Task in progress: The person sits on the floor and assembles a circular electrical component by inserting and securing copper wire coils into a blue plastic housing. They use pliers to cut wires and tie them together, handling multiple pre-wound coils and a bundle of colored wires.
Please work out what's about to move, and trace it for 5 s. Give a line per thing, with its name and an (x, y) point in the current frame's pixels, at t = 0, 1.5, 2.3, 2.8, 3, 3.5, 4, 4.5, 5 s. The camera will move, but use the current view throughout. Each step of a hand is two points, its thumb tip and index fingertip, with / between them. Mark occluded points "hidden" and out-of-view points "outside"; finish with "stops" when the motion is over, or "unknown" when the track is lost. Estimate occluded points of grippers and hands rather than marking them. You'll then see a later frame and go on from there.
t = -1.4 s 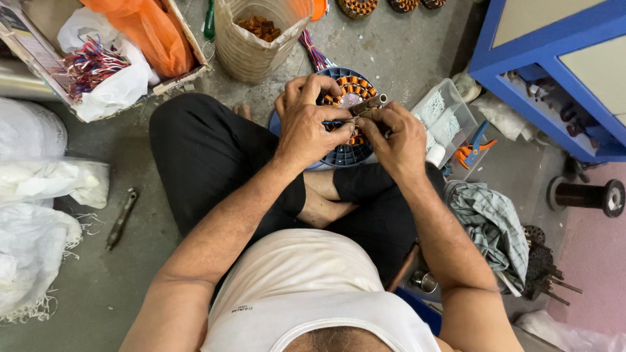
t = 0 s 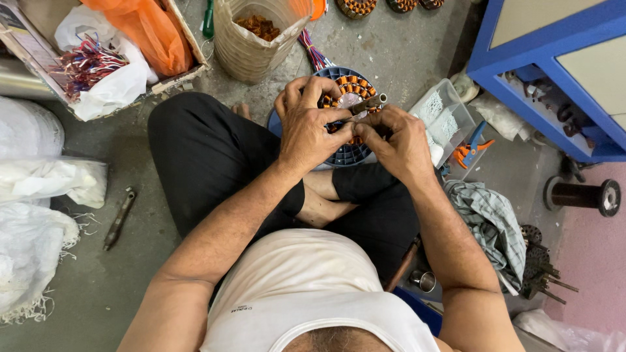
blue-handled scissors: hidden hidden hidden hidden (393, 153) (407, 158) stops
right hand: (360, 129)/(363, 123) (361, 120)/(367, 113) (354, 139)/(361, 129) (357, 135)/(361, 122) (392, 162)/(401, 138) (422, 192)/(418, 158) (423, 188)/(416, 153) (428, 187)/(416, 155) (427, 191)/(414, 158)

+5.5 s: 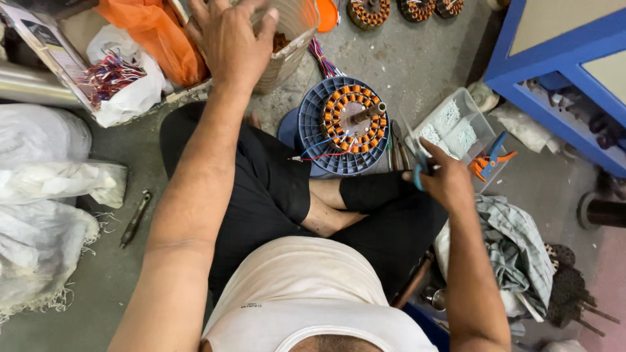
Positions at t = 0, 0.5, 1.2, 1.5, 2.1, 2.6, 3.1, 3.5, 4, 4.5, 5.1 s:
copper-wound stator with metal shaft: (354, 118) (355, 116) (360, 116) (360, 117) (364, 116) stops
left hand: (273, 13)/(260, 5) (342, 141)/(336, 118) (353, 138)/(349, 132) (355, 135)/(349, 132) (355, 136)/(351, 131) (356, 133)/(350, 131) (354, 135)/(351, 131) (357, 132)/(353, 128) stops
right hand: (407, 178)/(422, 140) (362, 150)/(363, 137) (367, 135)/(371, 129) (364, 132)/(369, 141) (368, 137)/(371, 129) (373, 129)/(375, 138) (369, 137)/(369, 124) (375, 130)/(372, 134) (368, 139)/(367, 127) (367, 135)/(374, 125) (369, 128)/(370, 132)

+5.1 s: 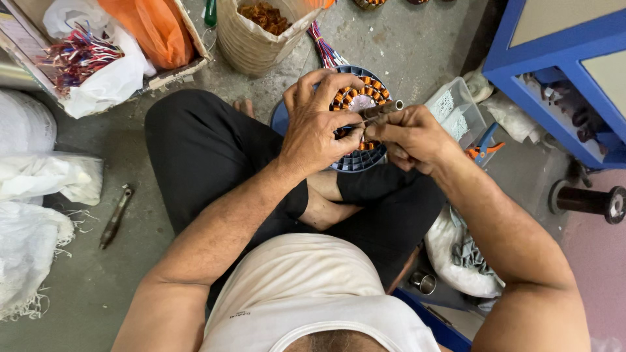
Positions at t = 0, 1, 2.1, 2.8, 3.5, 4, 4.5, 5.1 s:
left hand: (360, 135)/(358, 127) (359, 134)/(358, 125) (335, 143)/(337, 133) (351, 138)/(351, 127) (356, 136)/(356, 127) (358, 140)/(358, 130) (355, 139)/(356, 131) (353, 139)/(354, 132)
right hand: (371, 129)/(372, 133) (373, 134)/(378, 125) (368, 143)/(362, 127) (373, 150)/(372, 137) (373, 128)/(377, 121) (369, 124)/(372, 118) (363, 143)/(370, 132) (360, 139)/(367, 130)

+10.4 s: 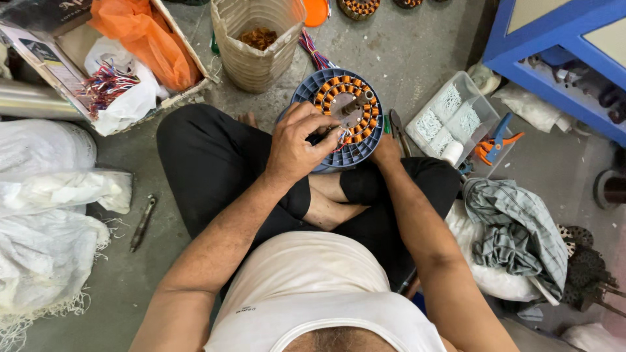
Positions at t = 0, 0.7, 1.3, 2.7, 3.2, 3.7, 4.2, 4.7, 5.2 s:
blue-handled scissors: hidden (424, 184) (402, 162) (401, 139) hidden hidden hidden hidden hidden
left hand: (338, 131)/(337, 122) (338, 128)/(336, 123) (341, 130)/(338, 124) (248, 10)/outside (325, 142)/(310, 121) (332, 139)/(331, 130) stops
right hand: (362, 140)/(376, 130) (407, 201)/(426, 156) (413, 199)/(410, 159) (394, 158)/(407, 121) (363, 134)/(366, 114) (352, 145)/(356, 131) (343, 133)/(342, 145) (345, 140)/(346, 131) (346, 141)/(352, 131)

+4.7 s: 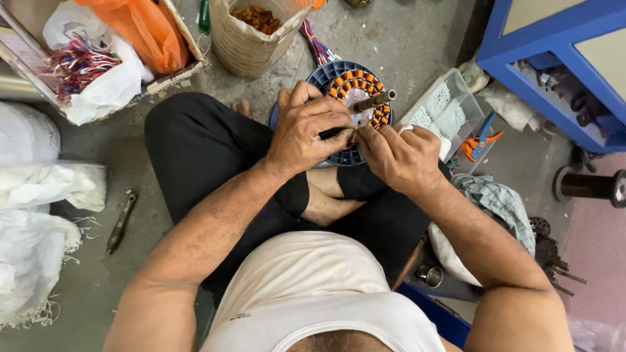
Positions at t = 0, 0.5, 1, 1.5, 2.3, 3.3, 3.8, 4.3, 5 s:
copper-wound stator with metal shaft: (358, 103) (357, 102) (356, 104) (358, 103) (358, 104) (371, 107) (373, 105) (422, 29) (387, 36)
blue ribbed plastic spool: (345, 113) (345, 113) (345, 113) (345, 113) (345, 113) (345, 113) (347, 115) (341, 120) (340, 129)
left hand: (351, 135)/(350, 126) (354, 136)/(351, 127) (353, 137)/(351, 129) (352, 134)/(352, 126) (352, 134)/(351, 126) (328, 81)/(324, 67) (317, 77)/(321, 67) (313, 77)/(318, 79) (312, 84)/(318, 85)
right hand: (362, 135)/(366, 127) (362, 136)/(368, 127) (358, 131)/(359, 135) (361, 136)/(364, 124) (357, 134)/(364, 127) (410, 144)/(416, 135) (387, 104)/(393, 92) (447, 15)/(452, 11) (402, 32)/(407, 12)

